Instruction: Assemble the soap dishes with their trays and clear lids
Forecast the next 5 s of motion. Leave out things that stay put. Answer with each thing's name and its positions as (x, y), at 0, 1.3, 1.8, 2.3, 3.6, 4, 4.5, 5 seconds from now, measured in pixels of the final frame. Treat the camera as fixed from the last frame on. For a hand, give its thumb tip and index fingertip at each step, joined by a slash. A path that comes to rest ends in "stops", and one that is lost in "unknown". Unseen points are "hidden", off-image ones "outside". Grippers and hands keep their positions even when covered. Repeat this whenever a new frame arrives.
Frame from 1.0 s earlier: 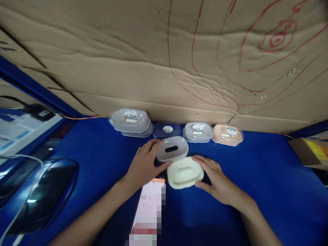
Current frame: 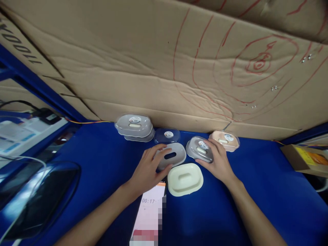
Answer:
gray slotted soap tray: (200, 151) (178, 165) (181, 168) (196, 161) (204, 155) (201, 155) (204, 156) (198, 155)
cream soap dish base: hidden hidden hidden (183, 176) (187, 199) (186, 205) (185, 208) (188, 188)
clear lid with sticker: (201, 148) (193, 138) stops
left hand: (169, 164)/(172, 151) (180, 182)/(171, 148) (178, 189)/(172, 148) (177, 196)/(174, 152) (179, 229)/(186, 172) (180, 241)/(190, 177) (176, 235)/(188, 182) (181, 216)/(183, 166)
right hand: (197, 159)/(203, 141) (198, 157)/(194, 155) (186, 188)/(186, 160) (211, 170)/(202, 153) (214, 164)/(211, 155) (210, 165)/(208, 156) (214, 166)/(211, 157) (201, 190)/(198, 159)

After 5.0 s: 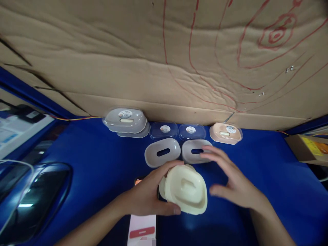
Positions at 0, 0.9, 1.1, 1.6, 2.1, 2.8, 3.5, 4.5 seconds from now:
cream soap dish base: (172, 180) (179, 180) (175, 181) (172, 179) (173, 179) (163, 191) stops
cream soap dish base: (186, 189) (215, 184) (214, 180) (211, 180) stops
peach slotted soap tray: (226, 134) (226, 134) (226, 134) (226, 134) (225, 145) (186, 178) (185, 178) (188, 182)
clear lid with sticker: (227, 131) (227, 131) (227, 131) (227, 131) (227, 143) (192, 177) (220, 143) (219, 136)
left hand: (180, 218)/(181, 164) (180, 196)/(192, 186) (180, 193)/(189, 185) (178, 187)/(183, 183) (178, 184)/(181, 182) (182, 208)/(177, 156) (181, 208)/(178, 157) (182, 216)/(178, 158)
right hand: (201, 188)/(198, 155) (222, 200)/(211, 181) (216, 197)/(199, 182) (221, 160)/(219, 144) (221, 154)/(231, 135) (194, 216)/(194, 164) (220, 152)/(222, 141) (193, 217)/(193, 164)

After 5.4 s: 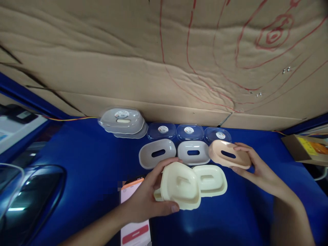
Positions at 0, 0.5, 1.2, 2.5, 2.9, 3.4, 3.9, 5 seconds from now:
gray slotted soap tray: (157, 153) (157, 153) (157, 153) (157, 153) (158, 156) (159, 155) (157, 153) (174, 179)
cream soap dish base: (158, 193) (158, 193) (158, 193) (158, 193) (158, 193) (158, 193) (167, 184) hidden
cream soap dish base: (181, 185) (181, 186) (183, 185) (244, 184) stops
left hand: (178, 213)/(177, 161) (178, 215)/(177, 163) (181, 219)/(180, 162) (171, 173)/(178, 160) (160, 159)/(165, 153) (164, 159)/(162, 145) (164, 161)/(159, 145) (180, 190)/(179, 170)
right hand: (232, 167)/(234, 150) (233, 169)/(231, 151) (191, 212)/(187, 174) (255, 197)/(243, 179) (233, 196)/(227, 181) (180, 205)/(173, 205) (183, 198)/(174, 192) (194, 176)/(190, 174)

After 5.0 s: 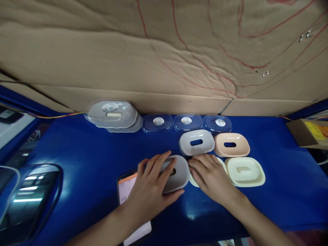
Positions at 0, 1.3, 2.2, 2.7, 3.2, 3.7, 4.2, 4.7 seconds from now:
gray slotted soap tray: (171, 173) (168, 171) (169, 163) (170, 160) (168, 159) (167, 162) stops
clear lid with sticker: (158, 123) (158, 123) (158, 123) (158, 123) (158, 123) (157, 127) (168, 161) (169, 162)
left hand: (179, 182)/(176, 162) (172, 181)/(178, 162) (171, 179)/(178, 161) (168, 177)/(178, 161) (162, 146)/(166, 132) (163, 136)/(162, 122) (170, 173)/(170, 158) (172, 175)/(173, 158)
right hand: (192, 168)/(188, 165) (184, 184)/(180, 169) (188, 173)/(181, 165) (186, 172)/(181, 165) (188, 174)/(177, 163) (190, 176)/(178, 169) (193, 171)/(185, 166) (190, 172)/(184, 165)

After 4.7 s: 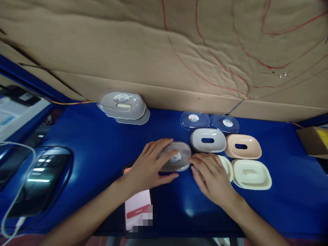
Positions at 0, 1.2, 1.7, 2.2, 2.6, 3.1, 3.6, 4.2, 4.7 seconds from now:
gray slotted soap tray: (173, 159) (165, 120) stops
gray slotted soap tray: (208, 141) (208, 141) (208, 141) (199, 150) (191, 161) (190, 161) (188, 161) (186, 160) (190, 176)
cream soap dish base: (220, 168) (220, 168) (220, 168) (189, 167) hidden hidden hidden hidden hidden
clear lid with sticker: (174, 156) (165, 117) stops
clear lid with sticker: (195, 120) (195, 120) (195, 120) (195, 120) (195, 120) (195, 120) (195, 120) (196, 120) (199, 142)
left hand: (176, 170)/(178, 153) (167, 127)/(170, 114) (185, 191)/(193, 180) (180, 178)/(184, 157) (181, 182)/(187, 149) (180, 176)/(186, 153) (181, 178)/(185, 154) (177, 172)/(183, 152) (179, 191)/(187, 160)
right hand: (194, 168)/(188, 161) (209, 162)/(203, 161) (211, 155)/(205, 147) (206, 166)/(194, 160) (197, 179)/(186, 175) (196, 181)/(189, 170) (194, 178)/(190, 172) (202, 143)/(200, 129) (198, 153)/(201, 137)

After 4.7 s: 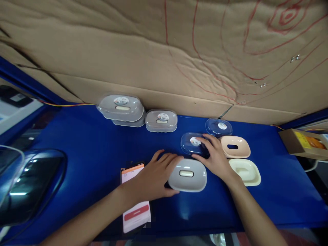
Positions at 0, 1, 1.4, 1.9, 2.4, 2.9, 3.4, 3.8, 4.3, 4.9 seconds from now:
gray slotted soap tray: (187, 174) (182, 158) (192, 148) (193, 124) stops
peach slotted soap tray: (234, 147) (234, 147) (234, 147) (234, 147) (234, 147) (234, 147) (220, 147) (210, 148) (195, 158) (187, 164)
cream soap dish base: (243, 172) (243, 172) (243, 172) (243, 172) (238, 171) (196, 169) (186, 170) (186, 170) (179, 166) hidden
clear lid with sticker: (194, 143) (182, 155) (191, 146) (193, 122) stops
left hand: (176, 191)/(184, 160) (179, 173)/(176, 142) (178, 168)/(177, 140) (175, 164)/(179, 144) (174, 164)/(179, 146) (173, 163)/(179, 146) (179, 182)/(185, 170) (173, 177)/(182, 159) (176, 172)/(180, 146) (177, 180)/(180, 148)
right hand: (194, 154)/(197, 138) (181, 172)/(183, 152) (191, 159)/(194, 147) (190, 161)/(189, 150) (236, 144)/(240, 159) (207, 180)/(202, 176) (213, 162)/(208, 150) (210, 157)/(209, 143) (197, 173)/(196, 150) (189, 179)/(184, 161)

